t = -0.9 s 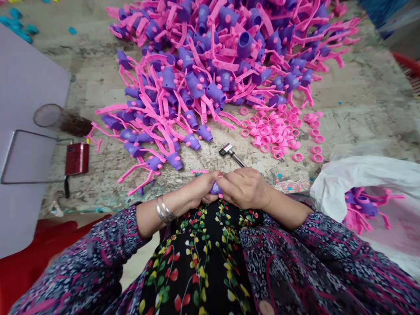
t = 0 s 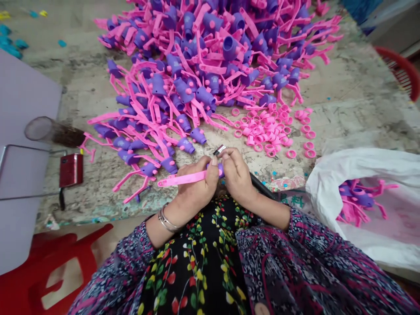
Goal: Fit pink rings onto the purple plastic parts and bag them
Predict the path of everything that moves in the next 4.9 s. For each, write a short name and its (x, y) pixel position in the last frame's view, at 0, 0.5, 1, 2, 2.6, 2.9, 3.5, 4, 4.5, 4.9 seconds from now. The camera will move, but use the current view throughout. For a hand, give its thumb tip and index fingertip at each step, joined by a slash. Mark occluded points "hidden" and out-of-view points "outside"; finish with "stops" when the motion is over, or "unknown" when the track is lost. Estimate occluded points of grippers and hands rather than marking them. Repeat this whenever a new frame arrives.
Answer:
pink plastic ring: hidden hidden (233, 159) (227, 169) (227, 163) (228, 164) (226, 163) (226, 166) stops
left hand: (215, 162)/(214, 172) (208, 161)/(211, 173) (196, 156)/(204, 167) (201, 156)/(208, 168) (206, 158)/(206, 167) (208, 159)/(207, 169) (209, 160)/(207, 169) (210, 161)/(211, 171) (211, 158)/(210, 176) (217, 161)/(216, 172)
right hand: (224, 157)/(220, 160) (230, 156)/(226, 155) (233, 142)/(227, 156) (231, 174)/(227, 161) (233, 166)/(227, 156) (233, 164)/(227, 156) (232, 164)/(226, 156) (230, 168)/(227, 161) (227, 170)/(226, 164) (226, 171)/(226, 164)

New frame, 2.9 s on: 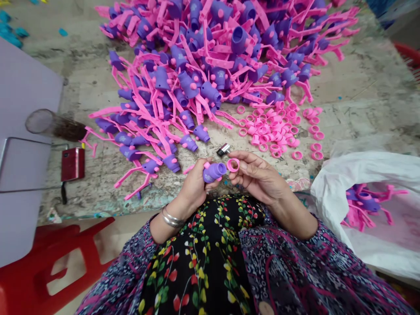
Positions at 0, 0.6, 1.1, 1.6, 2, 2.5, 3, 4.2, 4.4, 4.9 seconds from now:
purple plastic part with pink arms: (212, 172) (212, 173) (215, 173) (217, 174) (218, 174) (220, 174) (220, 175) (222, 179) stops
pink plastic ring: (233, 164) (231, 163) (231, 167) (230, 169) (229, 167) (230, 168) (229, 168) (232, 173) stops
left hand: (212, 158)/(210, 168) (213, 159)/(211, 168) (213, 160)/(215, 171) (215, 157)/(213, 175) (221, 161)/(220, 172) (224, 163)/(224, 173) (222, 164)/(224, 173) (227, 166)/(226, 178) stops
right hand: (239, 165)/(232, 157) (238, 166)/(231, 156) (236, 169)/(233, 161) (232, 171)/(230, 164) (230, 172)/(230, 164) (230, 174)/(230, 164) (227, 176)/(228, 166) (229, 180)/(229, 173) stops

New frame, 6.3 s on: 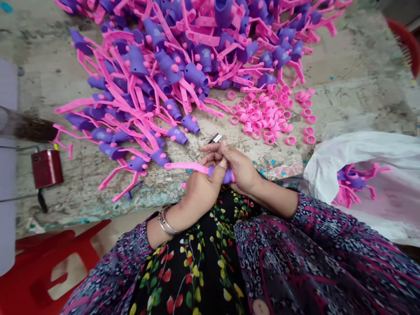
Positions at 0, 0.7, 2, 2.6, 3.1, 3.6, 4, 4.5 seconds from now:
pink plastic ring: (233, 176) (230, 180) (224, 168) hidden hidden hidden hidden hidden
purple plastic part with pink arms: (177, 136) (177, 136) (177, 136) (177, 136) (178, 136) (207, 151) (214, 167) (212, 166)
pink plastic ring: hidden hidden hidden hidden hidden hidden (243, 152) (247, 168)
left hand: (225, 161)/(225, 160) (225, 164)/(226, 161) (210, 152)/(217, 163) (205, 170)/(208, 158) (175, 140)/(181, 129) (200, 157)/(204, 143) (210, 177)/(213, 160) (208, 171)/(210, 158)
right hand: (227, 135)/(201, 152) (223, 145)/(211, 147) (218, 182)/(210, 155) unknown

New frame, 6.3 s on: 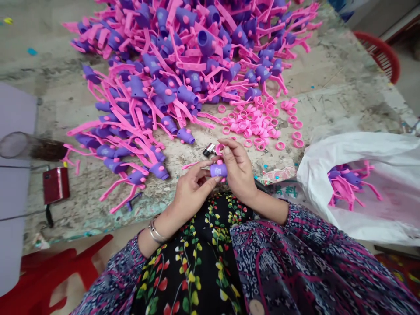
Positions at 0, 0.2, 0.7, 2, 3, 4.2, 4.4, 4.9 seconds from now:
purple plastic part with pink arms: (217, 170) (217, 166) (210, 172) (208, 174) (208, 174) (212, 176) (215, 190) (235, 199)
left hand: (219, 178)/(214, 164) (216, 174)/(209, 167) (207, 163)/(213, 186) (202, 167)/(211, 185) (202, 167)/(211, 186) (212, 174)/(217, 186) (231, 207)/(230, 178) (245, 217)/(248, 177)
right hand: (226, 148)/(220, 141) (224, 143)/(219, 136) (224, 151)/(218, 141) (294, 113)/(237, 107) (272, 120)/(238, 112) (254, 128)/(238, 128) (256, 126)/(229, 128) (247, 132)/(223, 135)

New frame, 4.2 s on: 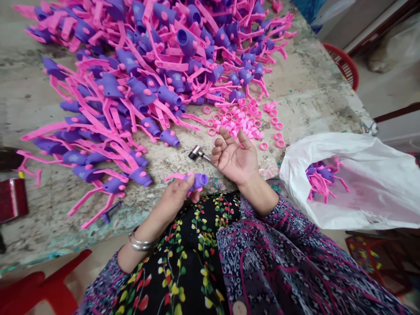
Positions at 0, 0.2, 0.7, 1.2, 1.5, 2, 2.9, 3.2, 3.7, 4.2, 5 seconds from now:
purple plastic part with pink arms: (196, 180) (199, 195) (221, 203) (220, 204) (215, 199) (214, 197) (191, 178) (191, 179) (194, 182) stops
pink plastic ring: hidden hidden hidden hidden hidden (218, 159) (226, 157) (214, 165) (211, 172) (210, 173) (208, 174)
left hand: (197, 178)/(204, 189) (216, 212)/(215, 181) (231, 220)/(234, 179) (234, 225)/(236, 179) (234, 221)/(236, 177) (233, 218)/(235, 173) (185, 171)/(204, 180) (185, 172)/(202, 188) (189, 178)/(202, 195) (191, 177)/(201, 198) (195, 175)/(198, 202)
right hand: (238, 130)/(223, 130) (240, 128)/(213, 130) (231, 134)/(208, 137) (237, 142)/(213, 143) (236, 146)/(213, 143) (229, 143)/(208, 143) (222, 158)/(221, 155) (219, 166)/(214, 159) (218, 176)/(211, 164) (213, 178)/(208, 164) (210, 179)/(209, 167)

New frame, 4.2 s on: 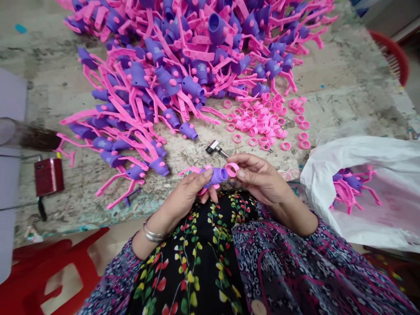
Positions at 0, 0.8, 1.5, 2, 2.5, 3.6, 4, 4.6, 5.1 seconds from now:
pink plastic ring: (232, 169) (229, 170) (226, 170) (224, 169) (223, 169) (222, 169) (222, 169) (221, 170) (223, 173)
left hand: (211, 171)/(219, 194) (215, 169)/(215, 197) (215, 169)/(214, 193) (214, 167)/(211, 190) (214, 168)/(207, 192) (215, 172)/(208, 183) (211, 170)/(209, 190) (211, 170)/(212, 188) (212, 172)/(213, 190)
right hand: (236, 174)/(231, 160) (232, 175)/(230, 163) (227, 175)/(226, 164) (224, 176)/(224, 163) (222, 175)/(222, 164) (220, 174)/(218, 166) (218, 180)/(218, 162) (220, 180)/(219, 166) (226, 177)/(220, 171)

